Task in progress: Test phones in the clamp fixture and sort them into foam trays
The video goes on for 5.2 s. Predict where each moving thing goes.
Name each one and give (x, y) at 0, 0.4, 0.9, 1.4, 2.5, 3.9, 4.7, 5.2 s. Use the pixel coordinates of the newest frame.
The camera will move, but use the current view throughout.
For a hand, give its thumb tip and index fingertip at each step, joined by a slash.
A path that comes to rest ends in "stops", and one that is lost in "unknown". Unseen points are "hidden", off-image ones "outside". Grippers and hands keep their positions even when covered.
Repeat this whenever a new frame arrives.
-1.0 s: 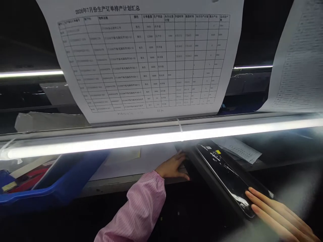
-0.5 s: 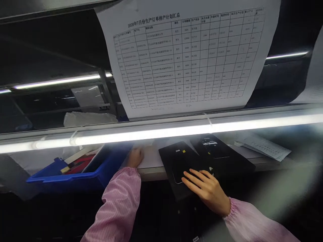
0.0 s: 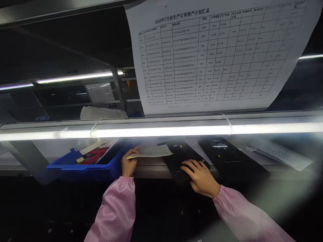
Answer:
black foam pad holding a phone: (183, 159) (177, 156) (178, 155) (179, 159) (156, 153) stops
black foam pad holding a phone: (230, 157) (230, 157) (230, 157) (230, 157) (230, 158) (205, 151) (211, 153) (211, 153)
pale yellow paper sheet: (150, 151) (145, 162) (147, 164) (152, 156) (158, 151) hidden (148, 154) (148, 154)
left hand: (137, 156)/(140, 154) (137, 167)/(136, 153) (130, 178)/(144, 169) (138, 160)/(142, 155) (165, 166)/(168, 153) unknown
right hand: (194, 179)/(181, 168) (173, 179)/(166, 165) (180, 179)/(170, 167) (198, 174)/(185, 162) (220, 170)/(218, 166) (225, 167)/(231, 161) (257, 206)/(257, 202) outside

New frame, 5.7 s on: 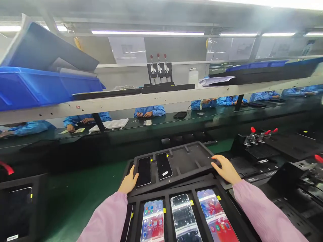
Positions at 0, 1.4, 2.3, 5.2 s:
black foam tray with two phones: (173, 167) (169, 169) (167, 185) (167, 191)
black foam tray with four phones: (184, 140) (182, 137) (171, 160) (167, 185)
black foam tray with powered-on phones: (172, 215) (172, 215) (172, 215) (166, 159)
left hand: (138, 172)/(135, 165) (123, 177)/(121, 174) (125, 171)/(126, 172) unknown
right hand: (213, 162)/(212, 158) (192, 144)/(193, 140) (186, 173)/(187, 168) (221, 156)/(218, 154)

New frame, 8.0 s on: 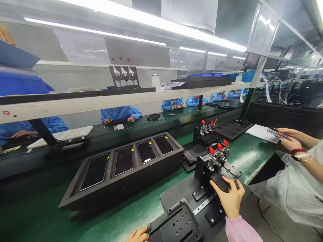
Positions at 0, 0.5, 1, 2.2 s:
black fixture with three red toggle clamps: (204, 195) (186, 205) (161, 218) (152, 226)

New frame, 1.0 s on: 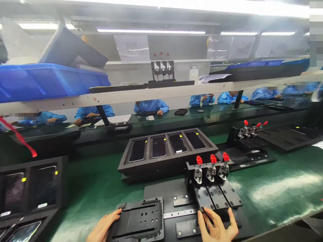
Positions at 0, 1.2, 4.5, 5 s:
black fixture with three red toggle clamps: (194, 205) (184, 207) (191, 205) (191, 205)
smartphone with yellow tab: (138, 150) (138, 150) (125, 140) (152, 211)
right hand: (200, 212)/(207, 210) (221, 211)/(228, 199) (176, 209)/(168, 202) outside/(161, 205)

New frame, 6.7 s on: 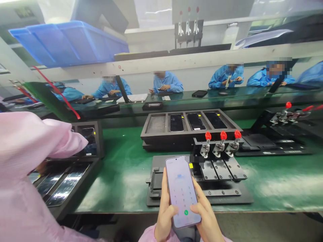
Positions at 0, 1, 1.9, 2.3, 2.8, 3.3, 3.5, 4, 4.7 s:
left hand: (177, 204)/(165, 171) (178, 197)/(164, 171) (177, 192)/(163, 172) (177, 190)/(163, 172) (177, 207)/(164, 173) (173, 208)/(164, 173) (175, 206)/(164, 173) (172, 191)/(162, 171) (170, 189)/(161, 171)
right hand: (193, 202)/(190, 177) (193, 200)/(190, 178) (187, 208)/(189, 178) (192, 212)/(189, 179) (192, 207)/(189, 177) (193, 210)/(187, 177) (192, 207)/(187, 176) (195, 212)/(188, 176) (190, 192)/(186, 174)

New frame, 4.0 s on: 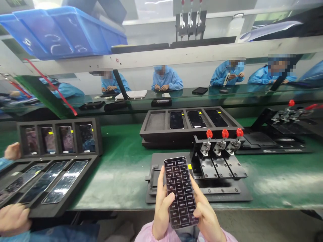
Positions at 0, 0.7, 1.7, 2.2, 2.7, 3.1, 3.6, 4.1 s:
smartphone with yellow tab: (180, 192) (179, 191) (167, 182) (169, 180) (169, 181) (171, 181) (171, 179) (171, 178)
left hand: (171, 189)/(162, 169) (169, 188)/(161, 169) (148, 188)/(144, 175) (145, 183)/(145, 194) (159, 190)/(153, 185) (158, 192)/(151, 182) (155, 193)/(153, 183) (154, 190)/(151, 182)
right hand: (195, 211)/(188, 175) (190, 191)/(186, 173) (181, 200)/(183, 166) (188, 194)/(178, 165) (192, 192)/(177, 165) (196, 190)/(176, 166) (193, 187)/(182, 163) (189, 186)/(192, 168)

